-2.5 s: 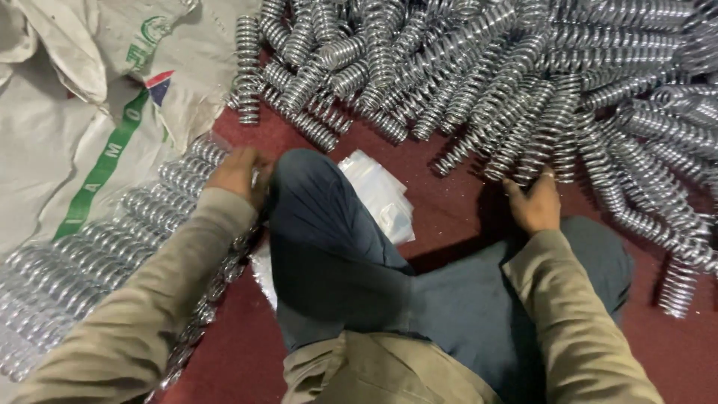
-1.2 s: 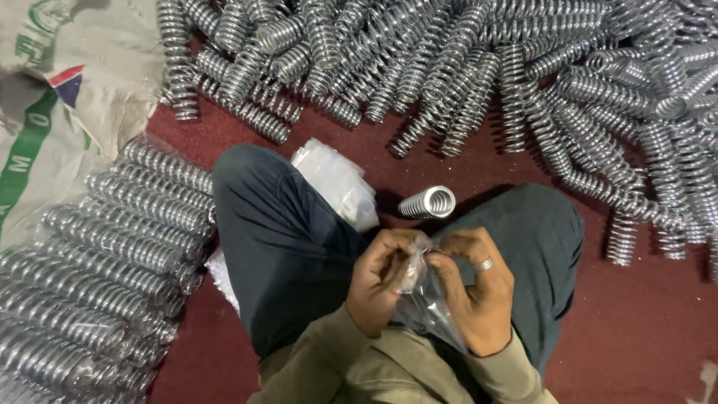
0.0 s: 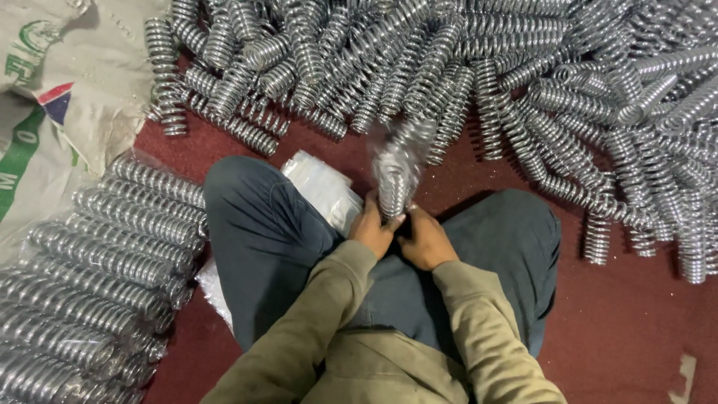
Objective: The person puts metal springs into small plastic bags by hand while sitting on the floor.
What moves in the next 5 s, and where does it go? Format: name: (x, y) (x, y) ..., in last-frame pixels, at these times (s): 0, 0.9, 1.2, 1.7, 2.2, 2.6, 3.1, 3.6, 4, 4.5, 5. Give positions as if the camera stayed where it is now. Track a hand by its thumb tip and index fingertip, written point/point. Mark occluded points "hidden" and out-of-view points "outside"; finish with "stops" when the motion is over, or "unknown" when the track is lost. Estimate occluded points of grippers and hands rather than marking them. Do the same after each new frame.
metal coil spring: (393, 180) (372, 248) (130, 138) (149, 174) (148, 185) stops
metal coil spring: (451, 112) (451, 112) (451, 112) (451, 109) (415, 200) (420, 200) (420, 200) (420, 200) (409, 207) (376, 187) (389, 224)
small clear plastic bag: (398, 163) (373, 248) (129, 138) (149, 174) (148, 185) stops
small clear plastic bag: hidden hidden hidden hidden (325, 181) (364, 155) (459, 294) (439, 242) (417, 204) (373, 178) (386, 222)
left hand: (399, 215)/(383, 196) (392, 246)/(383, 238) (202, 189)/(195, 156) (207, 188)/(197, 167) (295, 158)/(293, 159) (346, 138)/(360, 119) (440, 261)/(442, 255) (408, 186)/(404, 177) (380, 215)/(376, 187) (395, 229)/(362, 205) (431, 235)/(431, 229)
right hand: (398, 241)/(404, 206) (394, 241)/(388, 206) (427, 221)/(433, 200) (424, 145)/(461, 120) (416, 181)/(432, 177) (398, 188)/(429, 147) (469, 248)/(472, 259) (443, 184)/(438, 186) (423, 208)/(423, 197) (389, 243)/(388, 207) (421, 228)/(424, 194)

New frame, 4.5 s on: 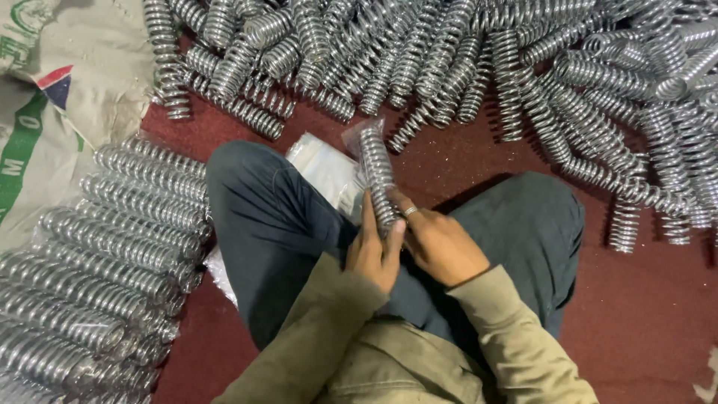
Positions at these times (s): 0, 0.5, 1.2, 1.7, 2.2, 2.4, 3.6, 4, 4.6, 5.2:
metal coil spring: (379, 177) (393, 217) (120, 220) (129, 201) (129, 201) hidden hidden hidden hidden hidden
metal coil spring: (424, 113) (424, 113) (415, 120) (427, 136) (421, 190) (419, 199) (419, 199) (419, 199) (416, 194) (384, 178)
small clear plastic bag: (376, 168) (389, 215) (120, 220) (129, 201) (129, 201) hidden hidden hidden hidden hidden
small clear plastic bag: hidden hidden hidden hidden (324, 166) (328, 168) (411, 287) (408, 320) (427, 199) (381, 169)
left hand: (401, 221)/(366, 196) (438, 227)/(438, 221) (184, 251)/(155, 217) (300, 161)/(287, 153) (300, 128)/(301, 126) (327, 116)/(331, 110) (395, 267)/(400, 236) (399, 247)/(405, 272) (383, 196)/(379, 189) (399, 218)/(373, 190)
right hand: (394, 236)/(392, 199) (427, 220)/(430, 185) (403, 178)/(396, 149) (414, 153)/(413, 120) (403, 197)/(424, 163) (395, 197)/(436, 142) (456, 222)/(447, 231) (437, 256)/(434, 268) (422, 187)/(421, 187) (386, 243)/(398, 187)

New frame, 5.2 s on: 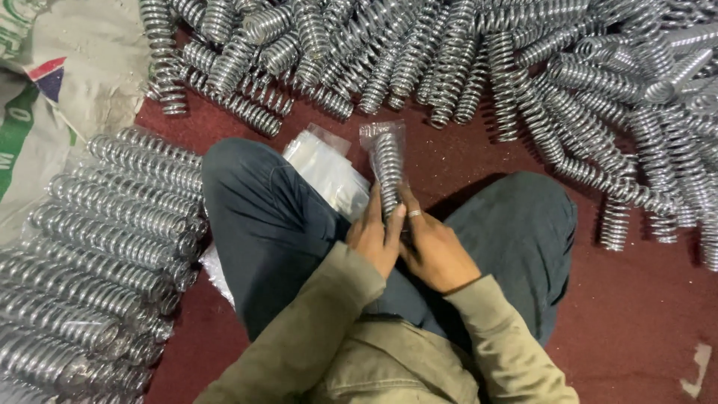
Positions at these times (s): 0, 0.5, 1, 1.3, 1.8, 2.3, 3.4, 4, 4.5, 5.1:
metal coil spring: (388, 174) (409, 223) (224, 148) (137, 183) (149, 168) stops
metal coil spring: (453, 65) (453, 65) (453, 65) (453, 65) (453, 52) (454, 88) (405, 214) (405, 214) (406, 223) (395, 209)
small clear plastic bag: (385, 165) (409, 223) (224, 148) (137, 183) (149, 168) stops
small clear plastic bag: hidden hidden hidden hidden (321, 158) (326, 162) (405, 319) (414, 227) (424, 210) (396, 206)
left hand: (402, 214)/(375, 187) (451, 231)/(445, 233) (262, 185)/(260, 160) (206, 221)/(177, 181) (289, 144)/(285, 145) (294, 133)/(300, 135) (401, 272)/(405, 266) (383, 205)/(389, 204) (383, 222)/(383, 198) (403, 242)/(387, 205)
right hand: (390, 239)/(402, 183) (441, 232)/(444, 198) (419, 232)/(425, 206) (407, 201)/(411, 178) (439, 98)/(446, 55) (447, 103)/(461, 82) (412, 265)/(418, 272) (417, 198)/(413, 198) (409, 218)/(415, 202) (410, 217)/(401, 213)

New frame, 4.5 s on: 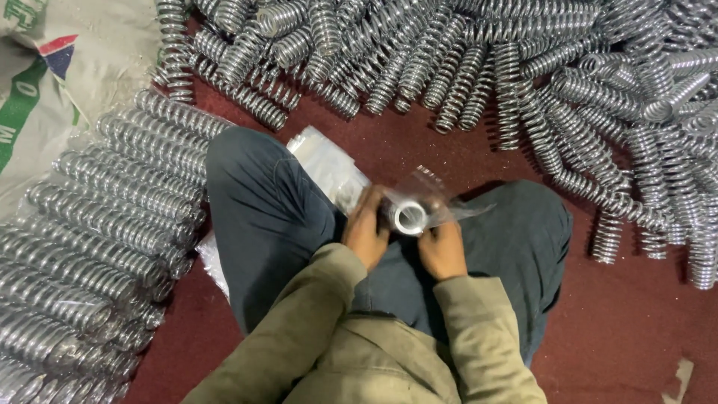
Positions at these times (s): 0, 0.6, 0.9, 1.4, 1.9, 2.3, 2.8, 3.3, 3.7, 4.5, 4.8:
metal coil spring: (408, 215) (404, 196) (418, 231) (218, 131) (143, 148) (159, 141) stops
metal coil spring: (461, 89) (461, 89) (461, 89) (461, 89) (460, 81) (470, 116) (409, 193) stops
small clear plastic bag: (426, 204) (404, 193) (421, 231) (219, 131) (144, 148) (159, 141) stops
small clear plastic bag: hidden hidden hidden hidden hidden hidden (328, 141) (375, 216) (401, 294) (395, 293) (392, 291)
small clear plastic bag: hidden hidden hidden hidden hidden hidden hidden hidden (362, 348) (371, 349) (376, 343)
left hand: (384, 215)/(386, 191) (406, 233)/(393, 195) (441, 229)/(448, 221) (264, 160)/(257, 142) (207, 185)/(188, 146) (309, 132)/(303, 136) (304, 108)/(304, 103) (379, 194)/(367, 200) (403, 235)/(416, 241) (396, 238)/(393, 227) (392, 234)/(390, 224)
right hand: (410, 212)/(417, 197) (415, 207)/(407, 203) (431, 233)/(434, 223) (419, 212)/(425, 186) (445, 131)/(445, 104) (500, 104)/(489, 82) (426, 178)/(428, 164) (429, 158)/(420, 167) (443, 212)/(437, 221) (421, 236)/(420, 240) (421, 238)/(417, 239)

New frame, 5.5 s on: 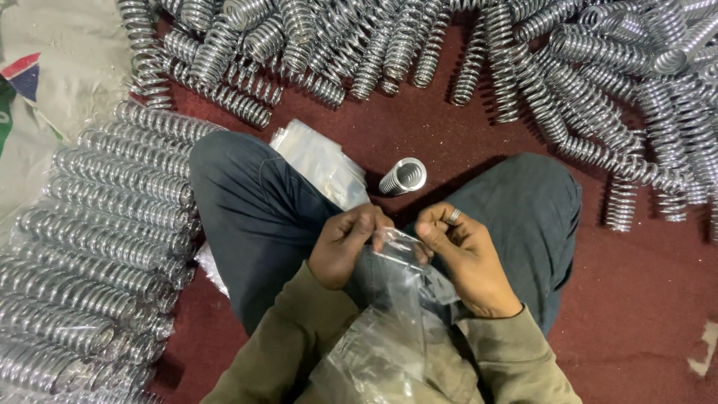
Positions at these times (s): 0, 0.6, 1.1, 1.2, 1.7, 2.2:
metal coil spring: (403, 176) (403, 176) (402, 189) (396, 168) (395, 210) (385, 210)
small clear plastic bag: (406, 275) (412, 212) (408, 187) (403, 159) (402, 203) (401, 203)
left hand: (362, 203)/(387, 233) (379, 169)/(375, 168) (399, 197)/(385, 165) (402, 189)/(382, 162) (426, 193)/(429, 183) (416, 210)/(406, 194)
right hand: (422, 223)/(419, 226) (412, 165)/(418, 156) (394, 205)/(397, 175) (399, 208)/(402, 171) (402, 221)/(401, 230) (427, 213)/(418, 164)

